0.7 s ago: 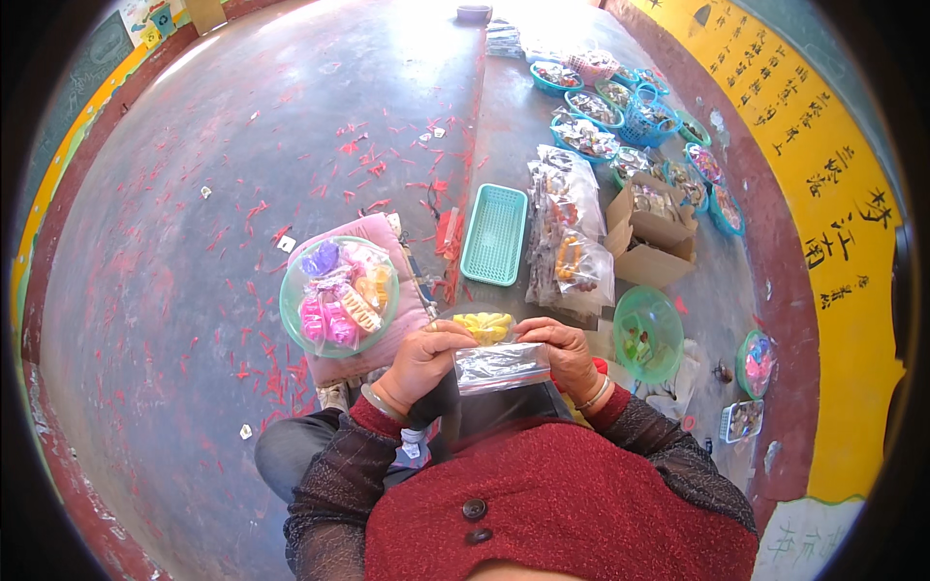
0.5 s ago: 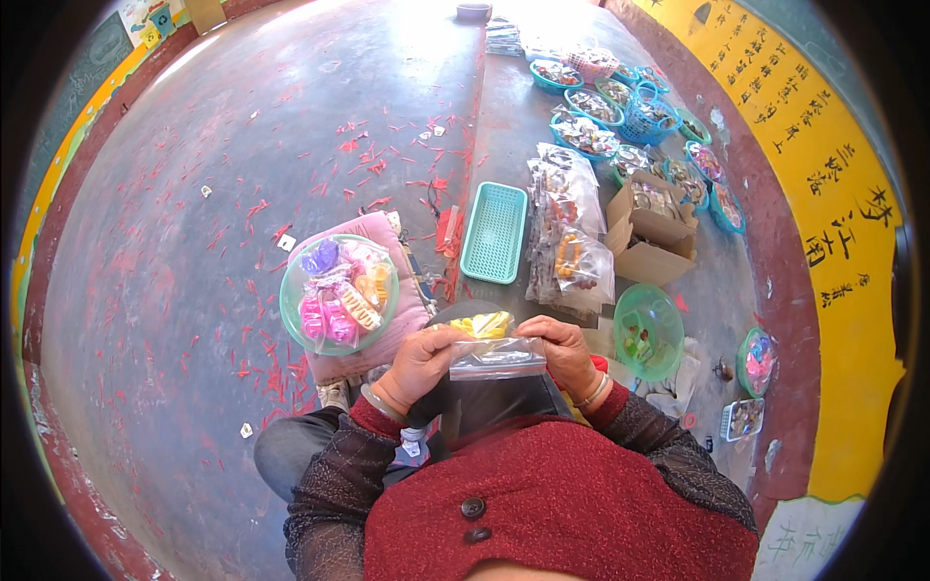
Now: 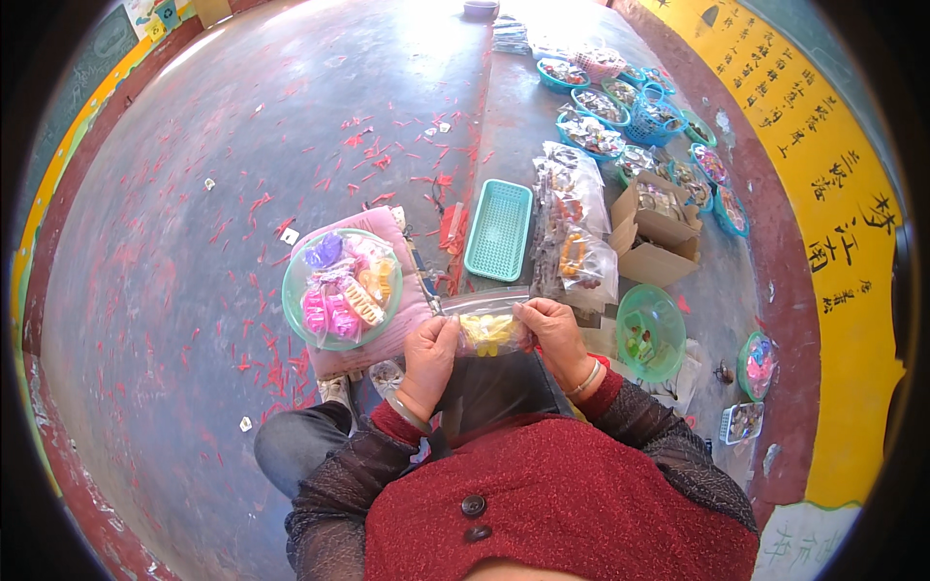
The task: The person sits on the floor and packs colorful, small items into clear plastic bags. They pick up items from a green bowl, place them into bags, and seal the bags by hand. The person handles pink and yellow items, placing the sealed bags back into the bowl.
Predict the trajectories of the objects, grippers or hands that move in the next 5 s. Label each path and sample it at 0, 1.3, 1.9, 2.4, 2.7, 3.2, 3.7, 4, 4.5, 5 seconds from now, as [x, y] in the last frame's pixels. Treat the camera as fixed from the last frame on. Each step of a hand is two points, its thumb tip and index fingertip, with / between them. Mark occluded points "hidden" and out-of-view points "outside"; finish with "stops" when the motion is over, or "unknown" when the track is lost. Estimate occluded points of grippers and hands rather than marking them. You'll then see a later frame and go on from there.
clear plastic bag of yellow items: [487, 325] [484, 340] [459, 295] [463, 311] [460, 303] [428, 264] [427, 262] [370, 221] [297, 291] [306, 294]
left hand: [455, 320]/[464, 335] [464, 325]/[457, 314] [394, 280]/[435, 275] [437, 309]/[439, 297] [437, 310]/[439, 295] [403, 290]/[404, 269] [418, 294]/[414, 267] [386, 333]/[375, 313] [377, 336]/[373, 315] [380, 337]/[382, 319]
right hand: [521, 304]/[519, 321] [499, 357]/[488, 318] [478, 295]/[452, 286] [465, 312]/[455, 297] [472, 302]/[464, 282] [475, 289]/[456, 273] [441, 270]/[430, 248] [374, 234]/[369, 217] [300, 286]/[289, 283] [309, 283]/[304, 283]

